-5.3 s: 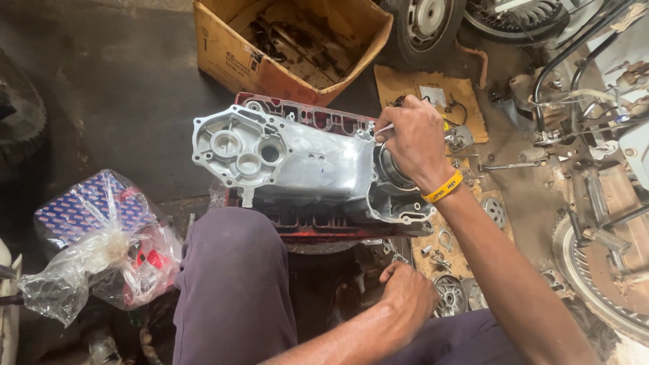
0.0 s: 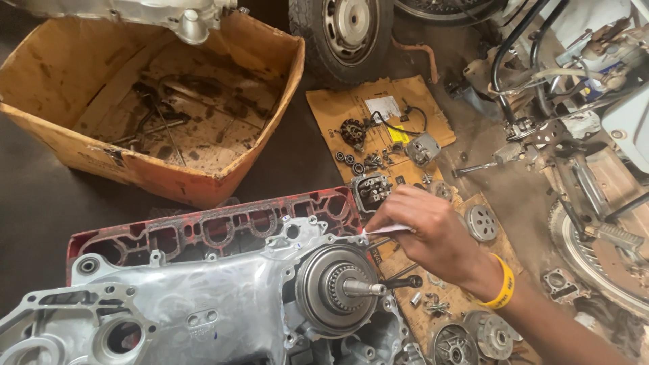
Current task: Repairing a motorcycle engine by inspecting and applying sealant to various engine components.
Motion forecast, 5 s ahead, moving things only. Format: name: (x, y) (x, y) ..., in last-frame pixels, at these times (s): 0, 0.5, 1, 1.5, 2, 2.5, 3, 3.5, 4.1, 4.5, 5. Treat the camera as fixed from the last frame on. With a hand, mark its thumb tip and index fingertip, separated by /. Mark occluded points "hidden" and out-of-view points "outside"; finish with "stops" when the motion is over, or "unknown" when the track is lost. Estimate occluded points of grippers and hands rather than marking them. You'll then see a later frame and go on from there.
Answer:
red and white sealant tube: (390, 230) (364, 238) (464, 305) outside outside outside outside outside outside stops
right hand: (391, 228)/(376, 227) (374, 233)/(361, 230) (457, 315)/(454, 300) outside/(436, 347) (433, 330)/(415, 296) (441, 344)/(401, 305) (442, 364)/(399, 321) outside/(412, 336) outside/(399, 346) outside/(402, 348) outside/(403, 307)

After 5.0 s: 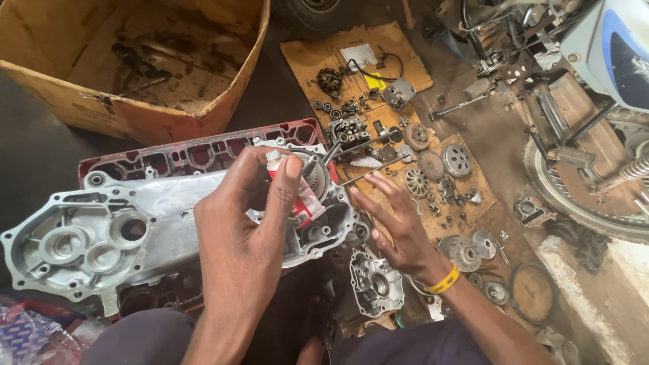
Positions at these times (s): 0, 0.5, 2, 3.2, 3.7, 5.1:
red and white sealant tube: (301, 198) (300, 195) (302, 199) (297, 205) (300, 206) (364, 319)
left hand: (294, 162)/(293, 164) (293, 162)/(290, 163) (295, 165)/(293, 166) (290, 165)/(288, 168) (293, 165)/(289, 174) (346, 329)/(360, 303)
right hand: (369, 231)/(354, 192) (363, 235)/(347, 190) (373, 245)/(352, 200) (345, 293)/(350, 241) (315, 312)/(321, 258) (379, 363)/(381, 301)

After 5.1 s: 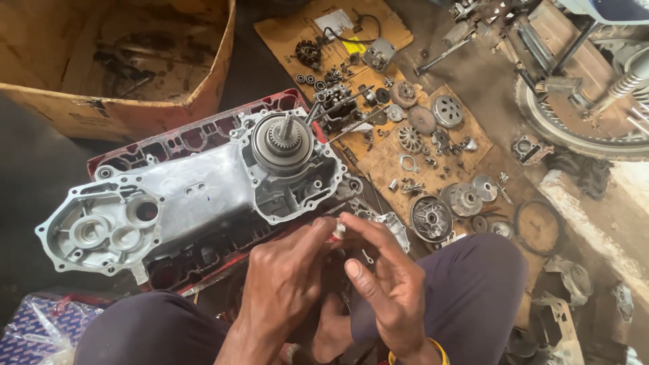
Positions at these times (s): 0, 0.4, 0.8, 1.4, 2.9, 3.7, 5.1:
red and white sealant tube: (336, 236) (335, 243) (243, 180) (264, 188) (264, 189) (259, 189) (245, 186)
left hand: (322, 248)/(329, 222) (316, 255)/(324, 238) (250, 187)/(237, 180) (267, 194)/(256, 187) (266, 199)/(256, 186) (263, 194)/(252, 185) (252, 192)/(239, 183)
right hand: (349, 265)/(347, 219) (358, 273)/(342, 238) (330, 237)/(338, 195) (320, 235)/(323, 195) (312, 244)/(310, 222) (283, 256)/(297, 212) (276, 259)/(284, 209)

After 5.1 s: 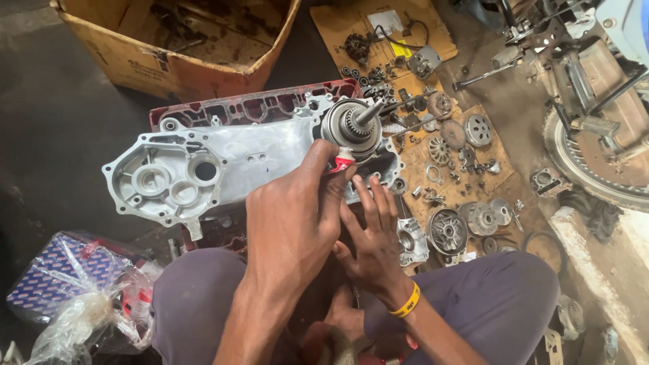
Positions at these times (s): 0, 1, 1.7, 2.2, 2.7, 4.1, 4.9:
red and white sealant tube: (342, 163) (335, 158) (331, 156) (330, 155) (328, 158) (326, 156) (323, 155)
left hand: (348, 170)/(335, 159) (340, 168)/(329, 155) (334, 167)/(325, 149) (333, 166)/(324, 150) (334, 167)/(323, 152) (328, 168)/(319, 150) (326, 166)/(316, 150)
right hand: (330, 241)/(340, 194) (343, 240)/(340, 200) (331, 213)/(332, 174) (329, 216)/(334, 180) (343, 205)/(349, 173) (330, 185)/(339, 165) (327, 204)/(329, 167)

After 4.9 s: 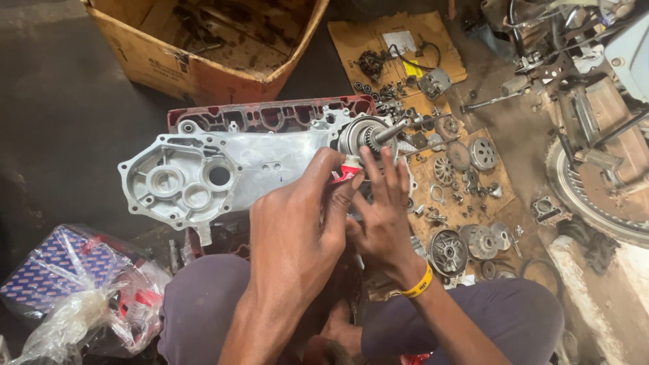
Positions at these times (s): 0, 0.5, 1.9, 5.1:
red and white sealant tube: (347, 173) (335, 164) (334, 171) hidden
left hand: (349, 184)/(339, 167) (334, 178)/(324, 157) (341, 178)/(328, 161) unknown
right hand: (340, 219)/(341, 181) (322, 178)/(335, 133) (344, 134)/(323, 118) (425, 136)/(390, 119)

